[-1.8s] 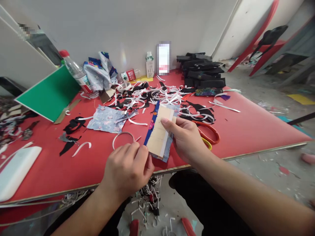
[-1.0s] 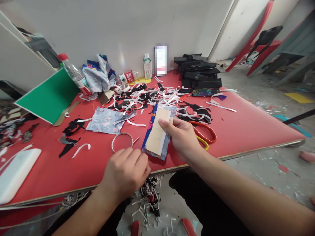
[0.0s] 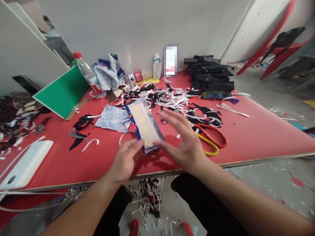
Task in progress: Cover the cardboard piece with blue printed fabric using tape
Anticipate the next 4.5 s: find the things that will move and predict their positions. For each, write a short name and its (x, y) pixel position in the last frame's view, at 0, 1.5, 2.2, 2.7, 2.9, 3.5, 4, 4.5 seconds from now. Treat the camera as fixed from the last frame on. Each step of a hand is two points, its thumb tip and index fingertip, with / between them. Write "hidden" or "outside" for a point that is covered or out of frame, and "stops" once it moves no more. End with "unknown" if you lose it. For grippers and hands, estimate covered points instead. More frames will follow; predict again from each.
cardboard piece with blue printed fabric: (144, 125) (144, 124) (157, 157) (149, 156) (152, 156) (151, 156) (154, 161) (153, 153)
white tape backing strip: (151, 123) (151, 124) (161, 138) (154, 139) (160, 167) (162, 166) (161, 159) (160, 153)
left hand: (147, 138)/(152, 144) (141, 140)/(143, 134) (141, 144)/(148, 156) (140, 138)/(146, 156) (145, 137)/(151, 149) (145, 144)/(154, 143) (145, 146)/(145, 160) (144, 141)/(153, 147)
right hand: (152, 140)/(154, 118) (171, 116)/(169, 125) (152, 136)/(150, 141) (144, 144)/(144, 134) (148, 141)/(147, 124) (149, 141)/(150, 138) (145, 143)/(148, 148) (158, 124)/(156, 126)

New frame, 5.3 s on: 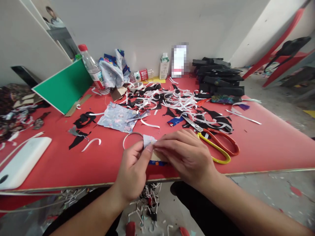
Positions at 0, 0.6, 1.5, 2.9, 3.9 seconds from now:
cardboard piece with blue printed fabric: (157, 155) (157, 164) (158, 164) (159, 158) (152, 144)
left hand: (154, 144)/(157, 154) (151, 149)/(152, 169) (151, 150)/(151, 170) (156, 149)/(164, 158) (132, 131)/(140, 135)
right hand: (159, 146)/(154, 146) (162, 155)/(152, 155) (163, 156)/(156, 154) (161, 149)/(157, 150) (170, 137)/(170, 140)

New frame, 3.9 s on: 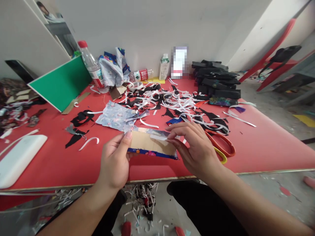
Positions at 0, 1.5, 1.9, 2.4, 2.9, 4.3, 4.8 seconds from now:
cardboard piece with blue printed fabric: (152, 144) (157, 143) (162, 141) (175, 148) (159, 138) (161, 140) (162, 142)
white tape backing strip: (157, 134) (154, 136) (158, 135) (166, 148) hidden hidden hidden
left hand: (132, 130)/(139, 135) (148, 138)/(146, 132) (145, 137)/(144, 145) (168, 153)/(165, 155) (156, 143)/(155, 149) (151, 151)/(156, 147) (151, 151)/(155, 148)
right hand: (170, 137)/(170, 140) (168, 130)/(177, 111) (171, 126)/(178, 120) (170, 130)/(170, 131) (158, 149)/(152, 148) (160, 153)/(154, 155) (157, 153)/(156, 152)

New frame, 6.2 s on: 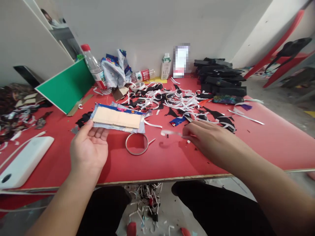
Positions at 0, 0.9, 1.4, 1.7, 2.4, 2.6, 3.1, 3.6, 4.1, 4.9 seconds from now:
cardboard piece with blue printed fabric: (118, 119) (164, 140) (159, 138) (161, 138) (158, 136) (170, 158) (168, 156) (167, 155) (163, 157) (163, 156)
white tape backing strip: (172, 134) hidden hidden hidden (177, 122) stops
left hand: (92, 120)/(93, 117) (147, 160)/(144, 140) (141, 150)/(135, 145) (140, 155)/(130, 134) (145, 149)/(153, 149) (152, 170)/(164, 168) (155, 165)/(160, 169) (157, 159)/(160, 169) (152, 163)/(147, 162) (147, 175)/(150, 172)
right hand: (190, 134)/(188, 139) (179, 140)/(182, 139) (176, 150)/(176, 146) (175, 151)/(182, 150) (175, 141)/(174, 142) (198, 160)/(190, 134) (176, 169)/(176, 164) (177, 160)/(180, 164) (172, 156)/(173, 158) (171, 155)/(171, 159)

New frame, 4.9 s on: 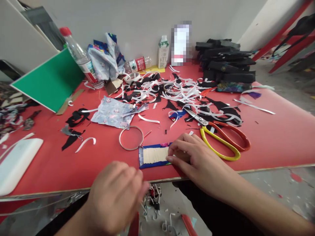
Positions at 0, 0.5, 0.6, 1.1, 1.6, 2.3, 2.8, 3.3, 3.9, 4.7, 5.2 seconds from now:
cardboard piece with blue printed fabric: (160, 155) (160, 154) (162, 153) (164, 154) (163, 152) (163, 153) (161, 151) (171, 149) (162, 140) (165, 140) (171, 149)
left hand: (142, 178)/(145, 175) (166, 188)/(164, 163) (167, 186)/(164, 162) (170, 184)/(184, 166) (167, 176)/(179, 156) (173, 174)/(189, 153) (184, 194)/(171, 151) (166, 165)/(161, 147) (157, 133)/(160, 134) (164, 140)/(160, 146) (168, 137)/(170, 148)
right hand: (169, 154)/(169, 157) (172, 152)/(173, 156) (182, 153)/(181, 155) (193, 155)/(197, 162) (191, 150)/(196, 159) (193, 152)/(198, 157) (175, 169)/(167, 144) (176, 161)/(187, 138) (158, 125)/(165, 136) (168, 124)/(171, 145) (170, 122)/(168, 131)

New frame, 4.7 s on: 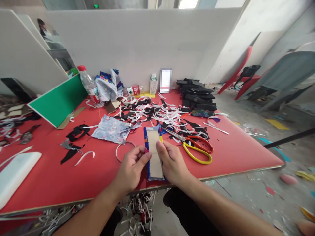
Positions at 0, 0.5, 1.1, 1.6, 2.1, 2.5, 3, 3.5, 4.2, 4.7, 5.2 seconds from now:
cardboard piece with blue printed fabric: (155, 153) (159, 159) (160, 157) (166, 142) (156, 149) (151, 171) (155, 173) (148, 169) (117, 166) (121, 161) (132, 162)
thin tape roll: (126, 151) (126, 151) (126, 151) (126, 151) (126, 151) (126, 151) (126, 151) (126, 151) (133, 149) (129, 143) (158, 138)
left hand: (154, 152)/(152, 158) (157, 150)/(159, 159) (156, 153)/(153, 159) (189, 227)/(200, 226) (155, 159)/(150, 143) (145, 148)/(147, 155) (145, 147)/(144, 154) (140, 154)/(145, 158) (114, 147)/(119, 149) (111, 143)/(115, 145) (125, 146)/(130, 146)
right hand: (156, 141)/(160, 157) (158, 140)/(157, 146) (163, 136)/(161, 148) (175, 129)/(169, 141) (165, 136)/(160, 133) (156, 153)/(150, 151) (157, 148)/(150, 150) (149, 147)/(145, 149) (139, 163)/(131, 165) (140, 146)/(134, 145) (151, 142)/(153, 144)

